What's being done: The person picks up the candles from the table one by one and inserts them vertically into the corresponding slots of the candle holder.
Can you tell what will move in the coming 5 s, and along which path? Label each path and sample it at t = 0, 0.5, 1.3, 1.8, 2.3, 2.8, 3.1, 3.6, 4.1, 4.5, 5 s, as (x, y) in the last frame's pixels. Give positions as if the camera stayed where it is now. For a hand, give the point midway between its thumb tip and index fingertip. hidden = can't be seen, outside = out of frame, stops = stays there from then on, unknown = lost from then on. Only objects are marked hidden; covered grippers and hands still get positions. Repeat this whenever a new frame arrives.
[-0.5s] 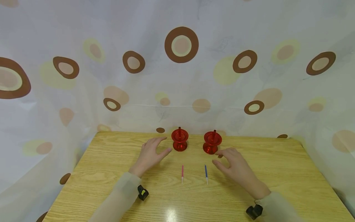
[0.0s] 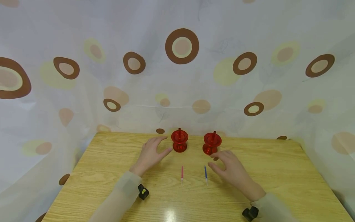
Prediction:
left hand: (174, 141) (175, 140) (177, 139) (178, 137) (181, 136) stops
right hand: (212, 159) (207, 160) (203, 161) (200, 162) (196, 162) (193, 163) (191, 166) (187, 171) (186, 174) stops

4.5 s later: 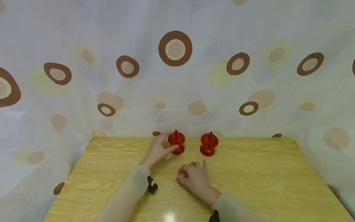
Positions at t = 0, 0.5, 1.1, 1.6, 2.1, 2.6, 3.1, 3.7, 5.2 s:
pink candle: (178, 177) (178, 177) (178, 175) (179, 175) (181, 168) (183, 158) (181, 152) (179, 140) (178, 123)
right hand: (183, 175) (181, 177) (183, 175) (187, 174) (188, 166) (189, 158) (184, 151) (183, 140) (181, 123)

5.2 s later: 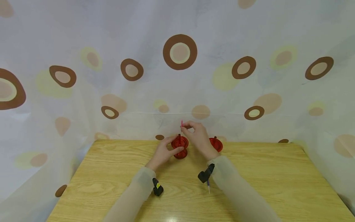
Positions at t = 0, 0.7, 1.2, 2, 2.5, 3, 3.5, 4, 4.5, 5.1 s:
right hand: (185, 127) (183, 126) (183, 128) (183, 130) (183, 131) (183, 131) (183, 131) (186, 131) (188, 134) (191, 139)

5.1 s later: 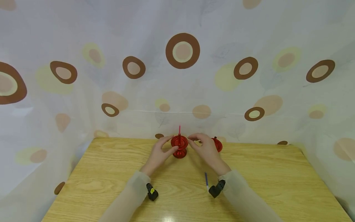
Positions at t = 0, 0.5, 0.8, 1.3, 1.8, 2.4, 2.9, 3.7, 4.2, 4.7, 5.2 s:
left hand: (180, 140) (180, 143) (180, 146) (181, 149) (182, 153) (184, 157) (187, 160) (193, 165) (197, 169) (201, 172) (204, 174)
right hand: (191, 139) (195, 142) (197, 143) (202, 147) (207, 153) (213, 155) (218, 157) (224, 159) (227, 161) (229, 161) (230, 161)

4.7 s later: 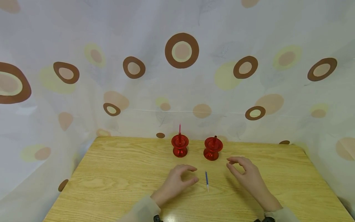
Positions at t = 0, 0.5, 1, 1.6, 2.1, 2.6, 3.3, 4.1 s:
left hand: (201, 171) (204, 173) (207, 174) (209, 176) (210, 178) (211, 179) (210, 179) (204, 177)
right hand: (229, 161) (230, 161) (230, 159) (228, 153) (227, 150) stops

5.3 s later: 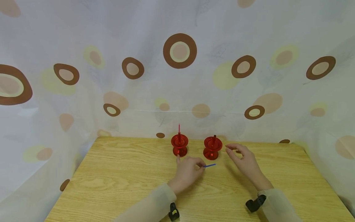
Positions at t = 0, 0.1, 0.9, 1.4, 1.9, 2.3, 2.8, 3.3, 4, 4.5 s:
blue candle: (207, 166) (207, 165) (210, 155) (210, 147) (208, 141) (210, 137) (212, 133) (214, 129) stops
left hand: (208, 165) (208, 164) (212, 156) (212, 149) (212, 142) (214, 139) (216, 135) (218, 131) stops
right hand: (228, 146) (228, 146) (229, 145) (228, 144) (227, 144) (226, 143) (225, 144) (223, 143) stops

